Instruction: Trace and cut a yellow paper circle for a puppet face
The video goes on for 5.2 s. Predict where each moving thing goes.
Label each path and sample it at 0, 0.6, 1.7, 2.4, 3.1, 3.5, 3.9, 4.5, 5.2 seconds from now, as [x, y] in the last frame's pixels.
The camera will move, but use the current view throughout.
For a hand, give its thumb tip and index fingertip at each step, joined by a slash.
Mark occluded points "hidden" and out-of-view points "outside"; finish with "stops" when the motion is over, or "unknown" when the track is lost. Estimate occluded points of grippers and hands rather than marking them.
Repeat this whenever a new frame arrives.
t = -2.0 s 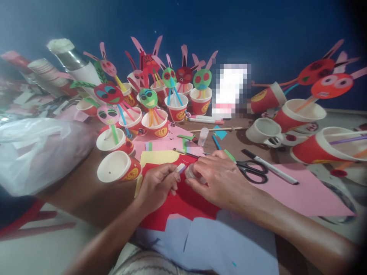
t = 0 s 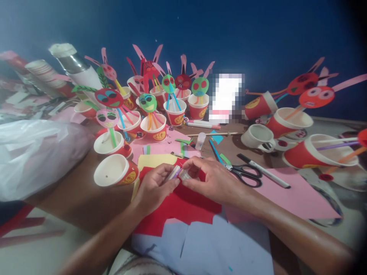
bundle of purple and white straws: [173, 176] [170, 202] [178, 183] [170, 190] [168, 173] [163, 171] [164, 167] [165, 172] [167, 168]
roll of clear tape: [185, 176] [187, 175] [177, 157] [175, 166] [165, 153] [160, 150] [158, 147] [161, 148] [161, 145]
black-handled scissors: [242, 173] hidden hidden [201, 178] [194, 170] [190, 174] [193, 176] [198, 179] [197, 179]
left hand: [179, 178]/[178, 174] [177, 177]/[174, 178] [171, 161]/[170, 162] [169, 165]/[170, 169] [158, 153]/[158, 153] [152, 151]/[153, 151] [151, 151]/[151, 152] [153, 153]/[151, 157] [154, 151]/[153, 156]
right hand: [187, 181]/[184, 173] [209, 162]/[203, 163] unknown

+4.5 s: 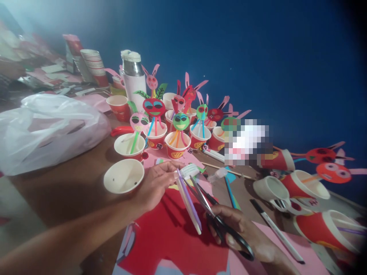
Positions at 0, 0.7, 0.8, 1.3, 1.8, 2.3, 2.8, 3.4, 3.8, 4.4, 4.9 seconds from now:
bundle of purple and white straws: [189, 201] [192, 197] [194, 198] [199, 205] [199, 206] [195, 204] [196, 209] [211, 251] [209, 245] [210, 243] [210, 235]
roll of clear tape: [190, 171] [191, 169] [192, 170] [197, 175] [197, 175] [192, 172] [195, 177] [208, 202] [204, 202] [202, 200] [202, 196]
black-handled scissors: [218, 220] [214, 219] [215, 220] [216, 221] [216, 221] [226, 216] [211, 232] [219, 242] [229, 255] stops
left hand: [180, 174]/[177, 178] [182, 173]/[178, 177] [184, 175]/[180, 179] [187, 182]/[186, 184] [186, 182]/[183, 185] [185, 179]/[181, 182] [189, 194]/[191, 194] [205, 217]/[201, 222] [206, 226]/[205, 230] [205, 220]/[203, 223] [204, 214]/[200, 219]
right hand: [228, 242]/[207, 222] [216, 239]/[202, 216] [216, 238]/[202, 216] [212, 235]/[202, 216] [213, 236]/[204, 217] [228, 237]/[216, 218] [230, 246]/[210, 221] [213, 212]/[214, 203] [211, 206]/[210, 200] [211, 203]/[207, 201] [211, 201]/[207, 196]

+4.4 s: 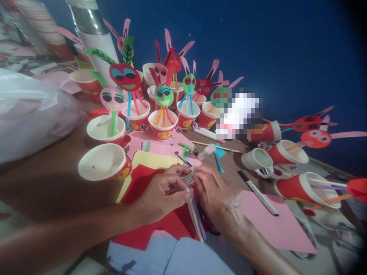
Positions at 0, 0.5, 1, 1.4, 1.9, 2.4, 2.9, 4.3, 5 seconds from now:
bundle of purple and white straws: [196, 215] [195, 208] [196, 211] [196, 211] [195, 206] [196, 210] [179, 228] [191, 195] [197, 178]
roll of clear tape: [189, 177] [188, 173] [189, 175] [191, 179] [188, 172] [191, 177] [189, 183] [236, 156] [227, 163]
left hand: [191, 195]/[188, 198] [190, 190]/[186, 194] [191, 193]/[188, 198] [189, 192]/[187, 196] [189, 189]/[185, 193] [190, 190]/[187, 195] [180, 188]/[178, 192] [180, 170]/[177, 174] [180, 172]/[175, 170]
right hand: [198, 179]/[194, 177] [198, 177]/[194, 173] [198, 178]/[194, 178] [203, 174]/[199, 174] [199, 180]/[192, 173] [201, 176]/[198, 177] [211, 170]/[209, 174] [247, 156]/[248, 156] [207, 181]/[205, 175]

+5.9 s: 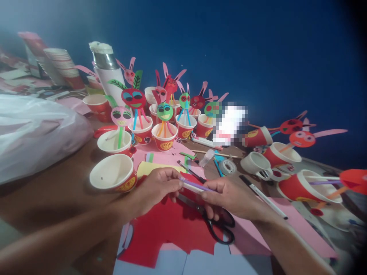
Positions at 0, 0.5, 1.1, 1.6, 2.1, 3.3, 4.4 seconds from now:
bundle of purple and white straws: [198, 187] [206, 177] [207, 183] [203, 184] [206, 184] [198, 182] [186, 198]
left hand: [183, 182]/[181, 186] [183, 179]/[180, 181] [182, 182]/[180, 186] [173, 171]/[183, 184] [183, 182]/[183, 199] [191, 201]/[181, 216] [184, 186]/[179, 195]
right hand: [201, 192]/[203, 203] [200, 178]/[193, 176] [195, 186]/[191, 183] [197, 187]/[193, 187] [198, 185]/[195, 186] [192, 189]/[190, 195] [184, 208]/[174, 213]

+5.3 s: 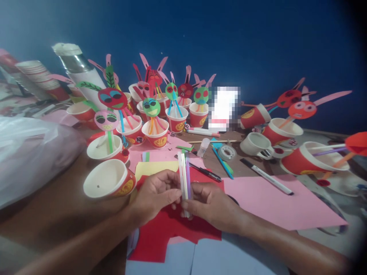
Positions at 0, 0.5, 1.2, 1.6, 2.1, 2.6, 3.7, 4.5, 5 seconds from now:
bundle of purple and white straws: [185, 184] [184, 187] [181, 189] [181, 189] [181, 189] [181, 189] [184, 207] [184, 207] [182, 204]
left hand: [184, 191]/[181, 185] [184, 193]/[176, 197] [175, 180]/[172, 182] [173, 178]/[171, 176] [171, 179]/[167, 180] [186, 192]/[184, 194] [194, 211]/[185, 214] [192, 207]/[186, 213] [190, 201]/[186, 208]
right hand: [182, 207]/[177, 208] [184, 209]/[175, 210] [184, 211]/[184, 217] [183, 210]/[186, 216] [185, 211]/[189, 217] [182, 211]/[182, 215] [190, 186]/[195, 191] [194, 195]/[194, 193] [193, 194]/[195, 197]

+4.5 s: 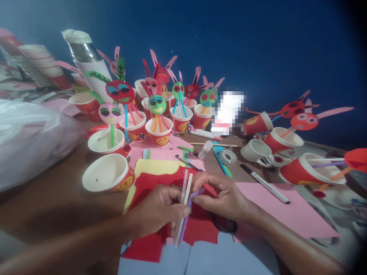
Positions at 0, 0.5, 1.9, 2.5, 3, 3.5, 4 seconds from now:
bundle of purple and white straws: [184, 208] [182, 204] [182, 199] [178, 189] [177, 170] [187, 202] [167, 225]
black-handled scissors: [221, 218] [221, 218] [221, 218] [221, 218] [221, 218] [221, 218] [205, 204]
left hand: [192, 208]/[185, 214] [190, 202]/[185, 209] [186, 194]/[185, 200] [181, 184]/[177, 195] [179, 185]/[177, 183] [180, 196]/[186, 199] [162, 233]/[165, 240]
right hand: [195, 197]/[195, 194] [193, 195]/[196, 198] [195, 186]/[192, 172] [186, 198]/[189, 206] [194, 189]/[194, 192] [211, 191]/[207, 192] [191, 203]/[189, 196]

